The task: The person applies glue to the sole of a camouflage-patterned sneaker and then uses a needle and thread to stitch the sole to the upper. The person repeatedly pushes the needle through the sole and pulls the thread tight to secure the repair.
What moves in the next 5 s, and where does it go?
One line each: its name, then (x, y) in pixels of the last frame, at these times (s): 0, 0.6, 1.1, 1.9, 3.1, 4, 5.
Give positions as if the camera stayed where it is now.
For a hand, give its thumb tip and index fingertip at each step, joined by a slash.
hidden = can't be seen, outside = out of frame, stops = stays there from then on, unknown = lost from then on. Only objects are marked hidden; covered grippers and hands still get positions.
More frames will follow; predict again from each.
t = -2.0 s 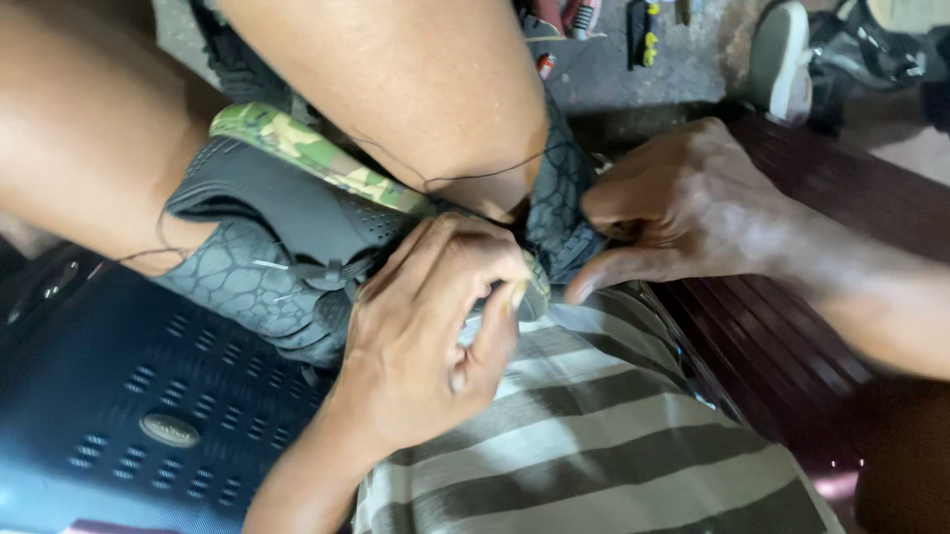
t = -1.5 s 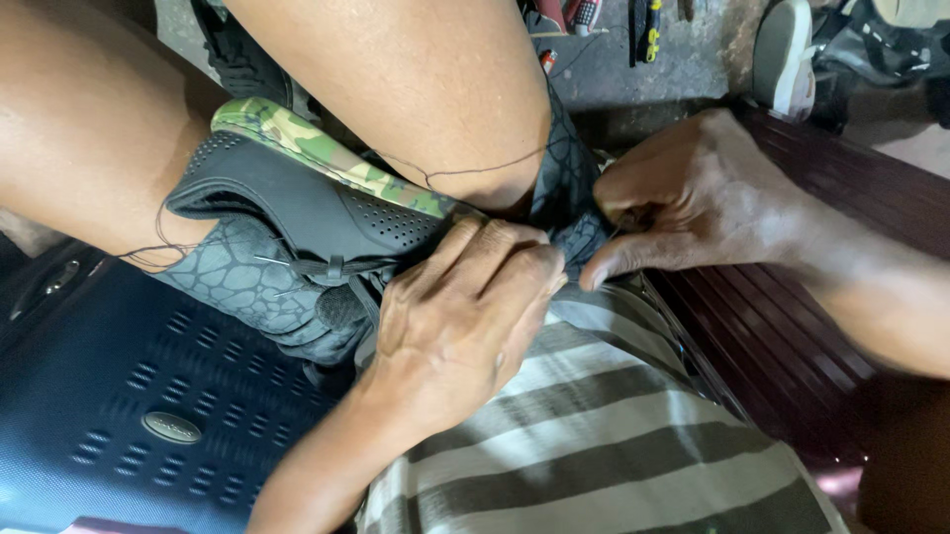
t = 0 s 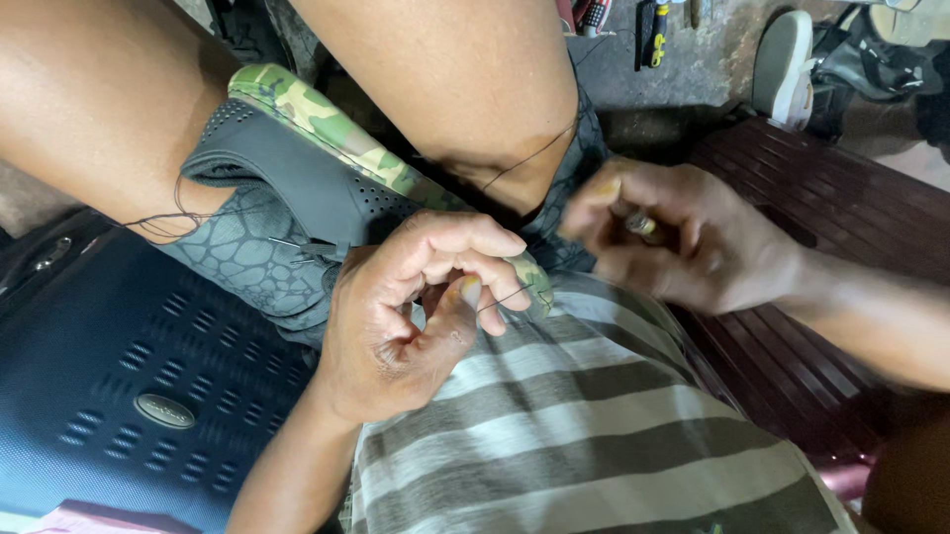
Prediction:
black sneaker with camouflage sole: (349, 196) (353, 198) (345, 201) (355, 192) (386, 198) (378, 224) (377, 215)
stitching awl: (641, 225) (627, 250) (657, 243) hidden (578, 251) (572, 239) (572, 244)
black thread: (497, 301) (502, 300) (576, 282) (575, 306) (200, 220) (163, 245) (156, 216)
left hand: (466, 290)/(502, 237) (466, 297)/(501, 250) (509, 305)/(550, 249) (573, 311)/(547, 140) (326, 254)/(319, 222) (324, 311)/(259, 301) (342, 275)/(313, 238)
right hand: (596, 274)/(572, 243) (586, 240)/(550, 233) (626, 286)/(626, 288) (637, 225)/(629, 210) (529, 302)/(531, 192) (526, 299)/(515, 209) (534, 296)/(525, 211)

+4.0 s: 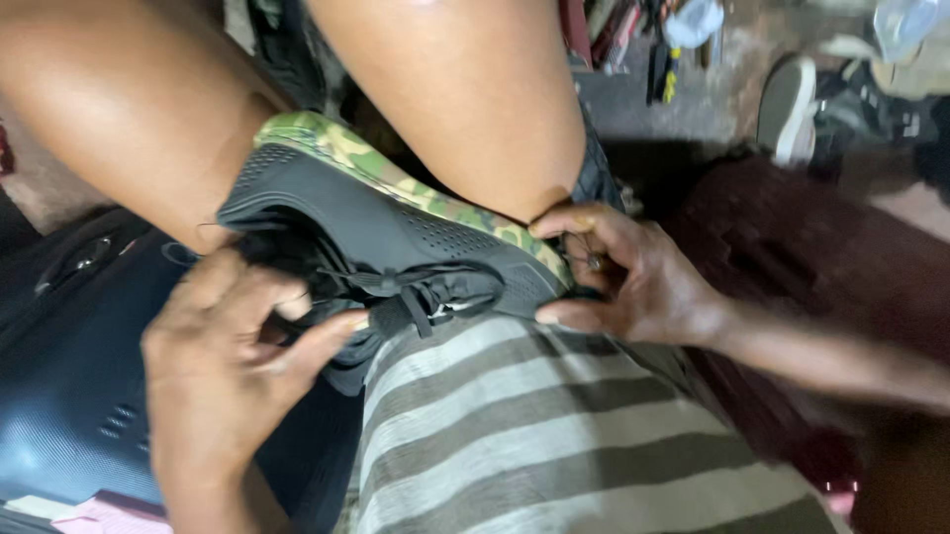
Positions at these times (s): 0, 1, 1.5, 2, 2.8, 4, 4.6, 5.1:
stitching awl: (595, 263) (594, 267) (589, 288) (585, 292) (582, 288) (569, 226) (585, 275) (579, 288)
black thread: (193, 249) (186, 221) (201, 226) (212, 219) (200, 237) (176, 229) (191, 200) (196, 196)
left hand: (345, 320)/(283, 309) (365, 286)/(338, 248) (371, 272)/(374, 252) (378, 255)/(376, 251) (377, 284)/(374, 261) (445, 364)/(420, 276) (449, 308)/(463, 278) (449, 308)/(460, 280)
right hand: (545, 318)/(540, 229) (552, 315)/(549, 232) (591, 359)/(558, 224) (570, 336)/(560, 258) (550, 315)/(567, 318) (541, 241)/(547, 255) (633, 274)/(607, 256) (620, 303)/(576, 278)

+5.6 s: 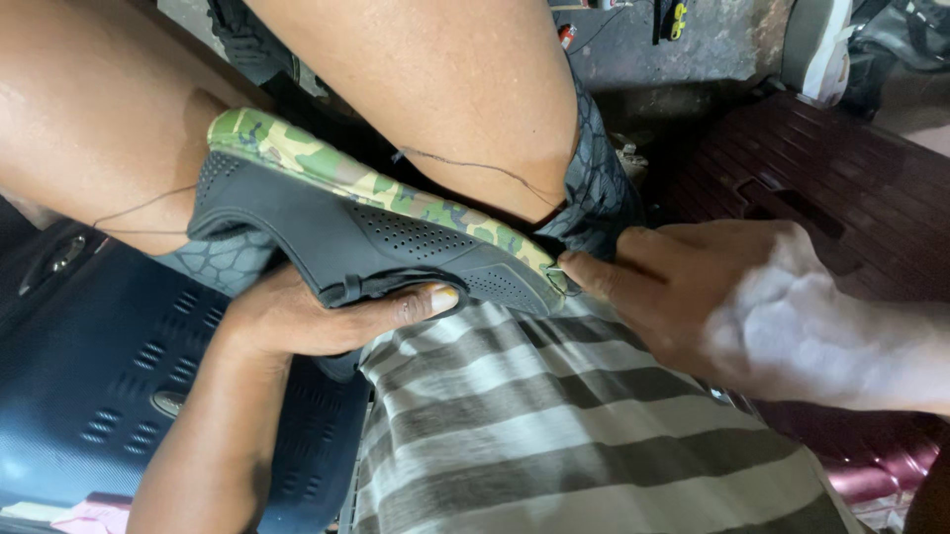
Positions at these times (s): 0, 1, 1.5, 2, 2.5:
black sneaker with camouflage sole: (378, 230) (367, 216) (367, 216) (367, 216) (414, 208)
stitching awl: (564, 267) (578, 260) (621, 237) (601, 243) (585, 253)
black thread: (148, 208) (167, 286) (317, 265) (302, 235) (181, 193)
left hand: (445, 307)/(457, 274) (92, 294)/(97, 292) (299, 276)/(276, 259) (273, 231)/(301, 234) (400, 275)/(388, 266)
right hand: (627, 299)/(581, 253) (606, 282)/(590, 249) (619, 258)/(605, 226) (609, 269)/(606, 235) (650, 262)/(649, 228)

